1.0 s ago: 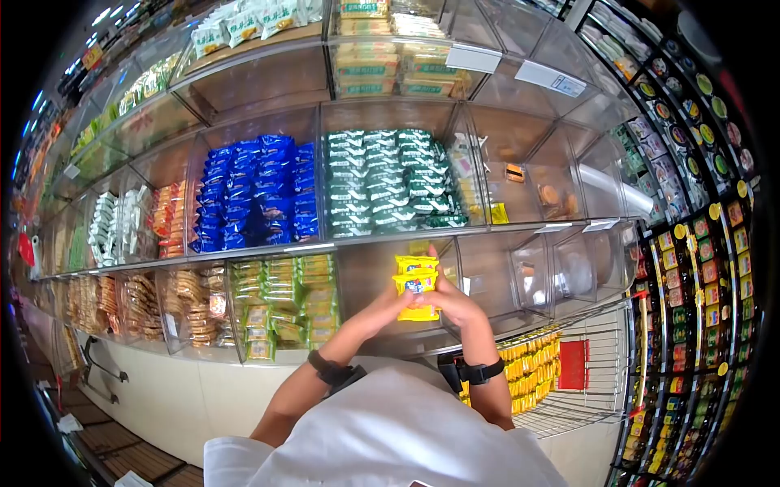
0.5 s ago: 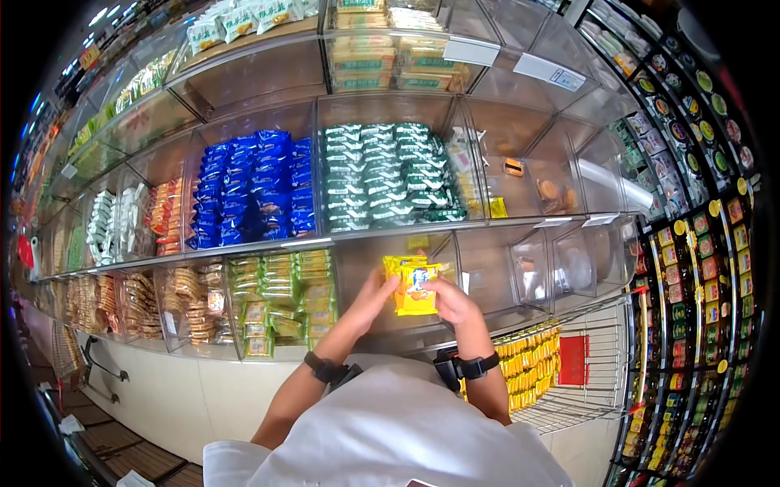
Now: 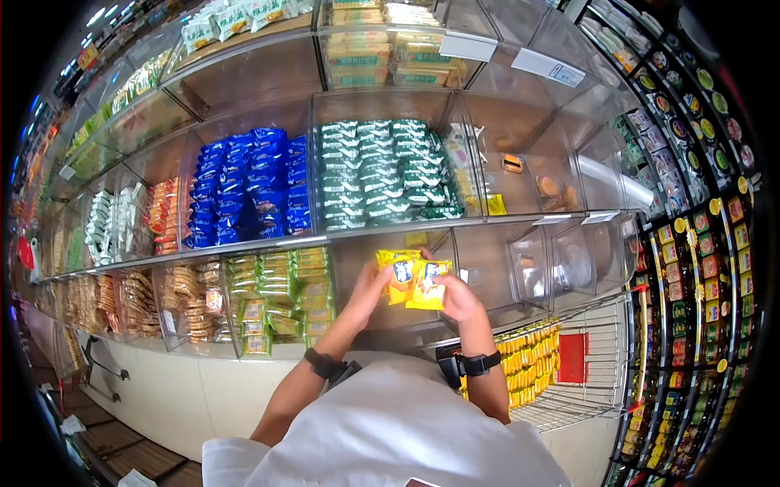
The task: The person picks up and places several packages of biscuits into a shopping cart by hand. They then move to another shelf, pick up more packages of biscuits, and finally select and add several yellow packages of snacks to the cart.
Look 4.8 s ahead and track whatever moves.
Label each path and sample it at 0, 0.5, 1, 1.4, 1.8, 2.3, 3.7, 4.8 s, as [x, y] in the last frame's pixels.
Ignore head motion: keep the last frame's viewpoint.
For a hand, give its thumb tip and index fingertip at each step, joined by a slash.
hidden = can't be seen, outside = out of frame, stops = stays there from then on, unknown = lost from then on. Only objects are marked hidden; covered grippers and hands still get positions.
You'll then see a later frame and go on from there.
left hand: [386, 267]/[388, 263] [390, 268]/[386, 263] [390, 269]/[383, 258] [387, 268]/[378, 257] [391, 270]/[380, 257] [389, 269]/[382, 257] [405, 283]/[395, 266] [351, 284]/[347, 269]
right hand: [432, 278]/[418, 253] [417, 277]/[404, 271] [429, 270]/[413, 261] [442, 266]/[427, 259] [434, 266]/[422, 260] [435, 268]/[424, 262] [405, 292]/[399, 282] [362, 322]/[357, 304]

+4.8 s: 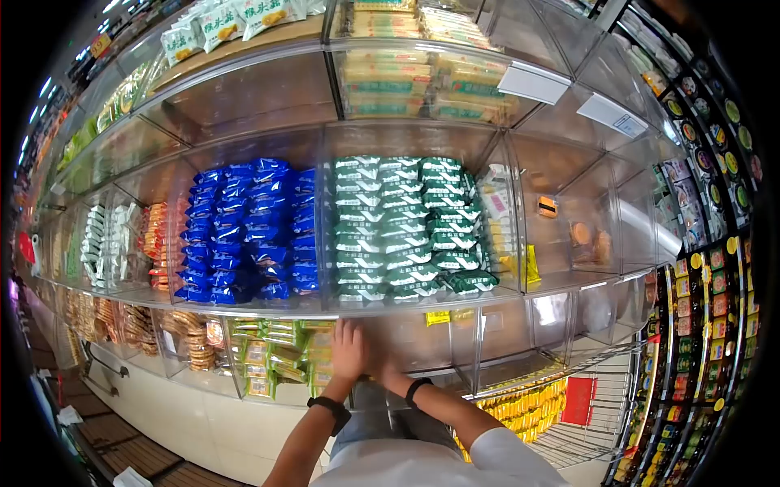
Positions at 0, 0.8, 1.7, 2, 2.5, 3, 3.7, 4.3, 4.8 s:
right hand: [371, 365]/[367, 347] [369, 369]/[365, 355] [375, 363]/[373, 354] [373, 359]/[373, 352] [512, 398]/[526, 392] [470, 415]/[490, 409] [454, 428]/[475, 420] [484, 412]/[487, 411] [463, 403]/[478, 400]

